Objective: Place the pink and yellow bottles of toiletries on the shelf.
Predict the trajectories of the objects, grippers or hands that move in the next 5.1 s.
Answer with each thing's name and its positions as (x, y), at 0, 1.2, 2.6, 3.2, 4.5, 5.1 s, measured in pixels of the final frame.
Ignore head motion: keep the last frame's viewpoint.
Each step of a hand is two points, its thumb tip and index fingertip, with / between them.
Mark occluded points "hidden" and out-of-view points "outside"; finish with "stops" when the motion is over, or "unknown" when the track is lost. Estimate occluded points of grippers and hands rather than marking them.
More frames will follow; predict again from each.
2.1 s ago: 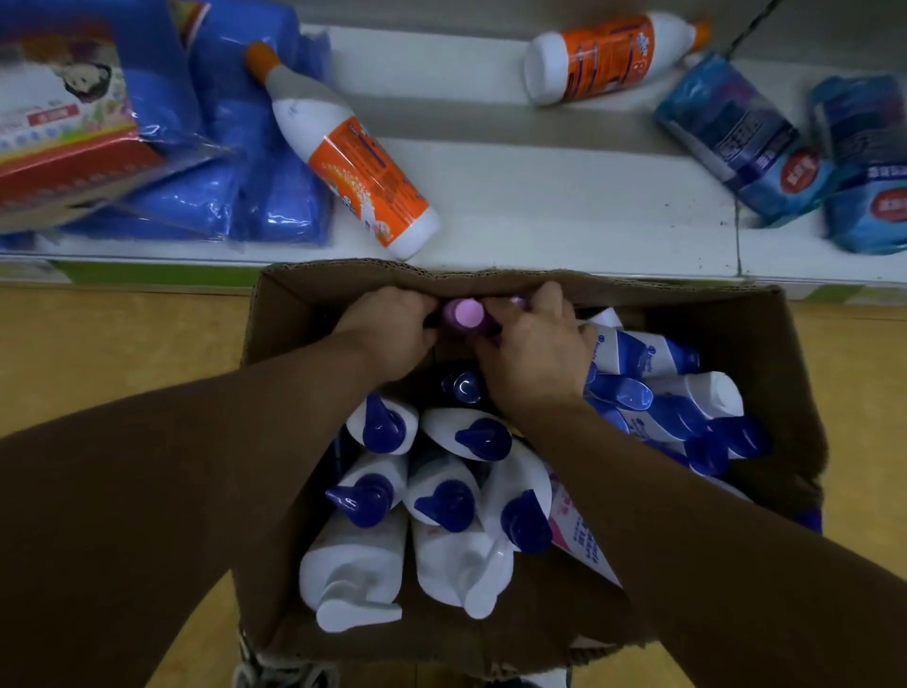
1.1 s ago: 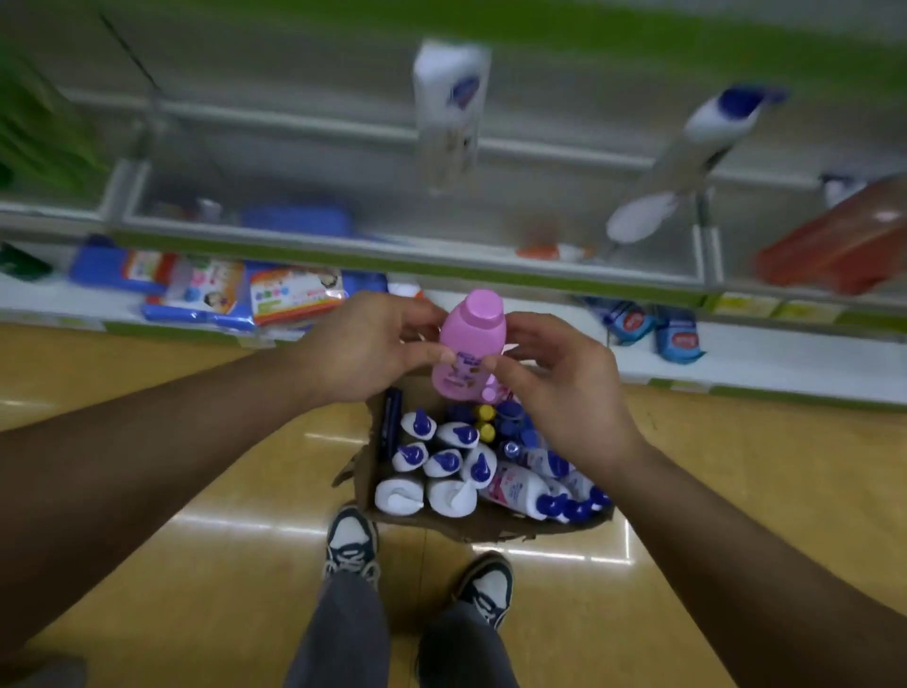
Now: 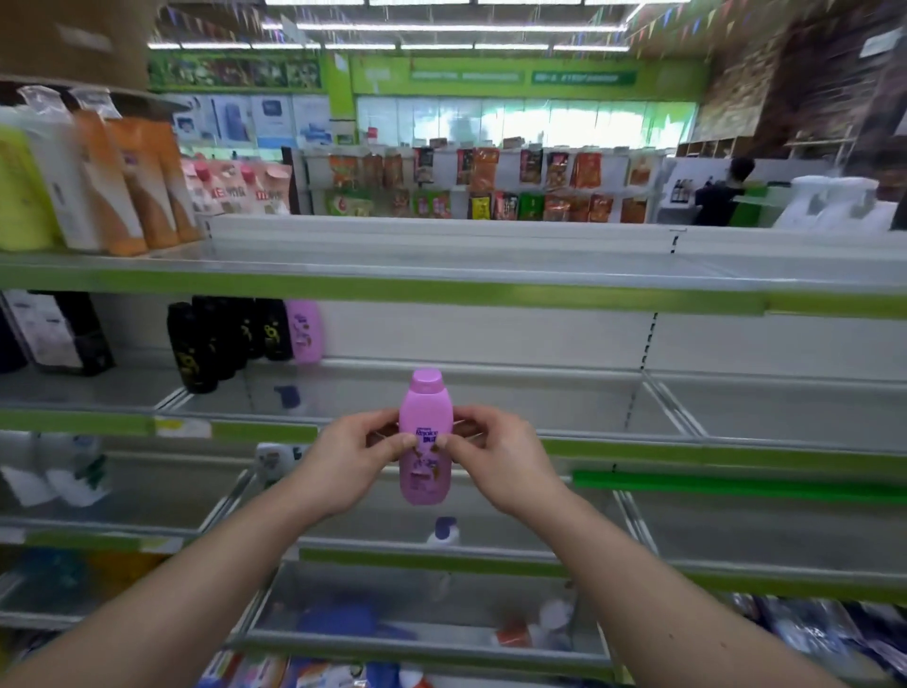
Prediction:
pink bottle: (425, 437) (294, 349) (291, 344) (294, 334) stops
left hand: (416, 437)/(423, 414) (280, 337)/(280, 332) (271, 349)/(281, 332) (275, 361)/(284, 346) outside outside
right hand: (438, 437)/(438, 416) (298, 342)/(303, 337) (296, 331)/(303, 346) (317, 347)/(323, 346) outside outside

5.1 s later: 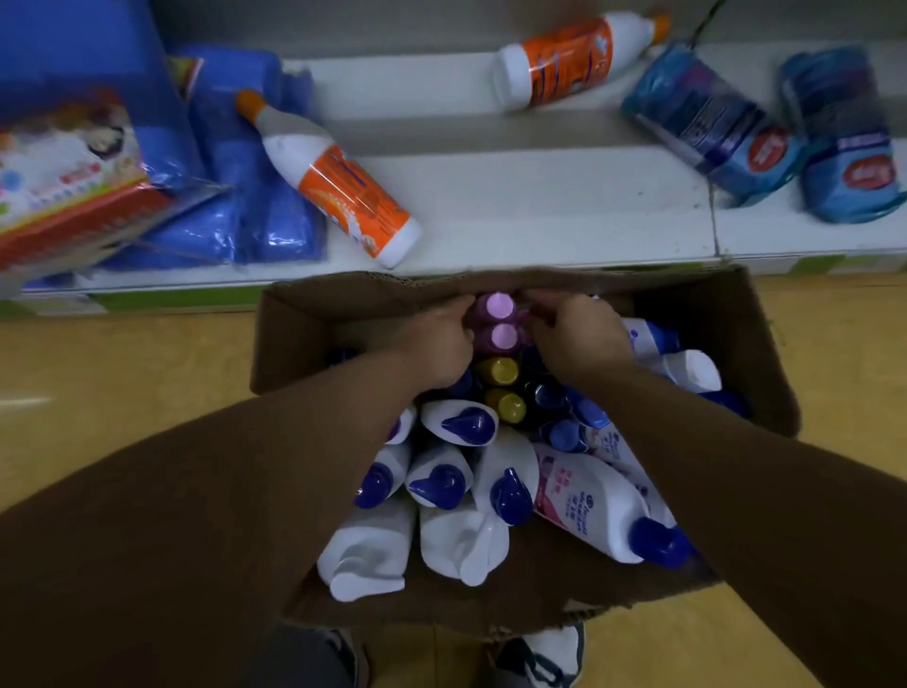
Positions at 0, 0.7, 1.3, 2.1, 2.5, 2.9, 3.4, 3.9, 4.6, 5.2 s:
pink bottle: (495, 308) (520, 291) hidden hidden hidden hidden hidden hidden hidden hidden
left hand: (470, 325)/(470, 289) (496, 295)/(492, 273) unknown
right hand: (531, 313)/(518, 300) (533, 302)/(530, 267) unknown

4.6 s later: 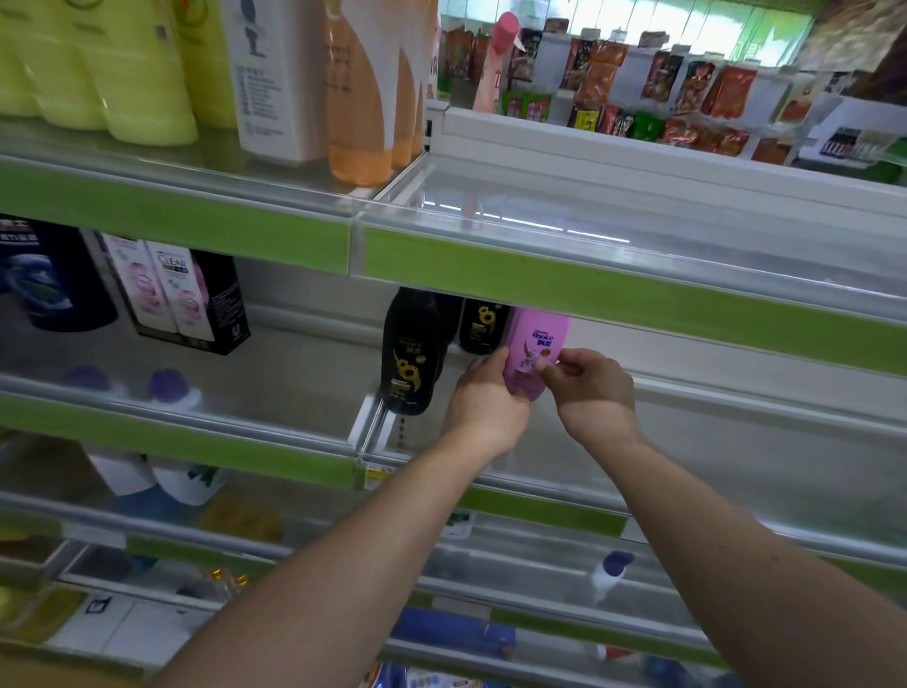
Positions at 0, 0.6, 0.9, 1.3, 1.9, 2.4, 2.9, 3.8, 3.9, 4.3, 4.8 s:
left hand: (521, 381)/(517, 346) (514, 389)/(517, 359) (554, 418)/(552, 384) (767, 541)/(761, 504) outside outside outside outside outside outside outside
right hand: (542, 358)/(547, 356) (547, 374)/(563, 367) (594, 402)/(598, 396) (788, 511)/(773, 492) outside outside outside outside outside outside outside

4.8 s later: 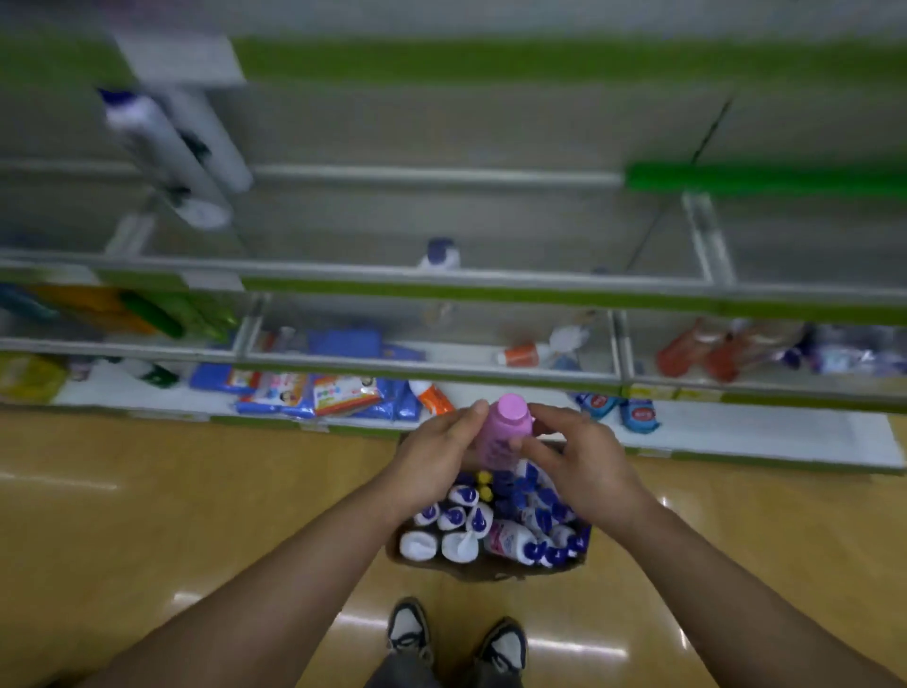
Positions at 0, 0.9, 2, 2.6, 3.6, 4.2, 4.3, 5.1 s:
pink bottle: (505, 433) outside outside outside outside stops
left hand: (485, 399)/(504, 418) outside outside outside outside (357, 406)/(348, 394) (377, 440)/(370, 429) (457, 496)/(457, 488)
right hand: (517, 436)/(510, 407) outside outside outside outside (547, 376)/(544, 378) (548, 417)/(545, 420) (498, 496)/(498, 494)

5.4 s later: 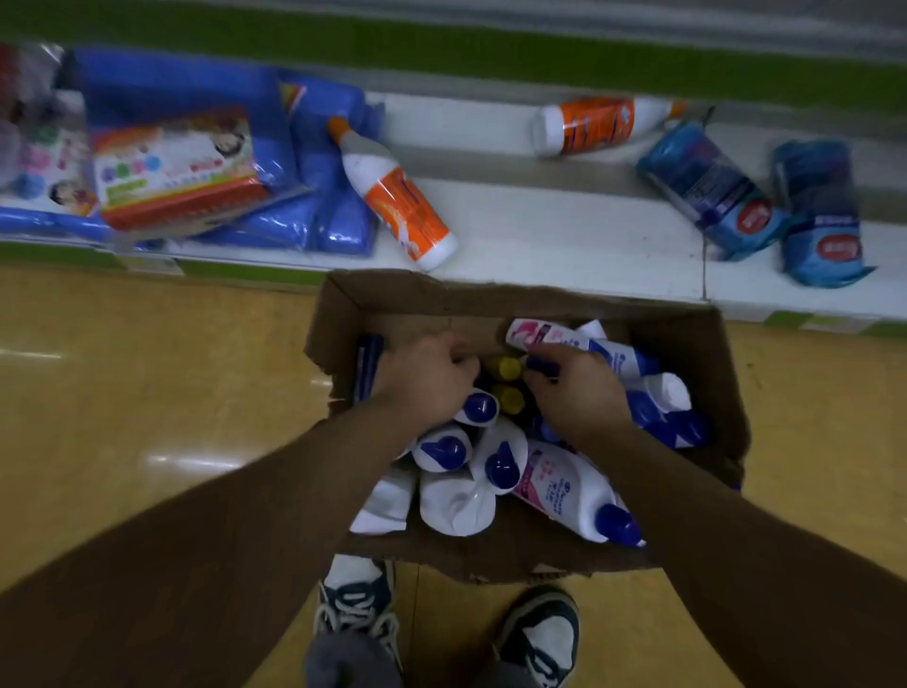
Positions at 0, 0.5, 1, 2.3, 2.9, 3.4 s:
left hand: (473, 355)/(473, 349) (442, 352)/(444, 358) (478, 356)/(473, 368) unknown
right hand: (529, 369)/(522, 353) (488, 379)/(482, 364) (502, 374)/(507, 356) unknown

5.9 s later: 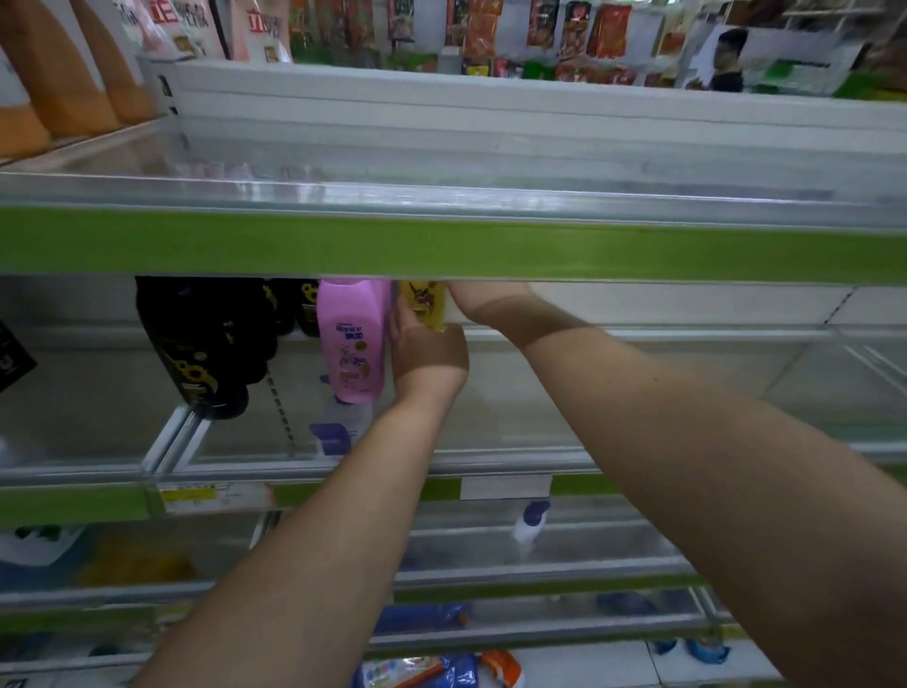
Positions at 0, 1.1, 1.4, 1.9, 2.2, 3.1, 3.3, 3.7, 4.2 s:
yellow bottle: (422, 302) (636, 411) stops
left hand: (449, 317)/(414, 288) outside outside outside outside outside outside outside outside
right hand: (437, 255)/(437, 254) outside outside outside outside outside outside outside outside

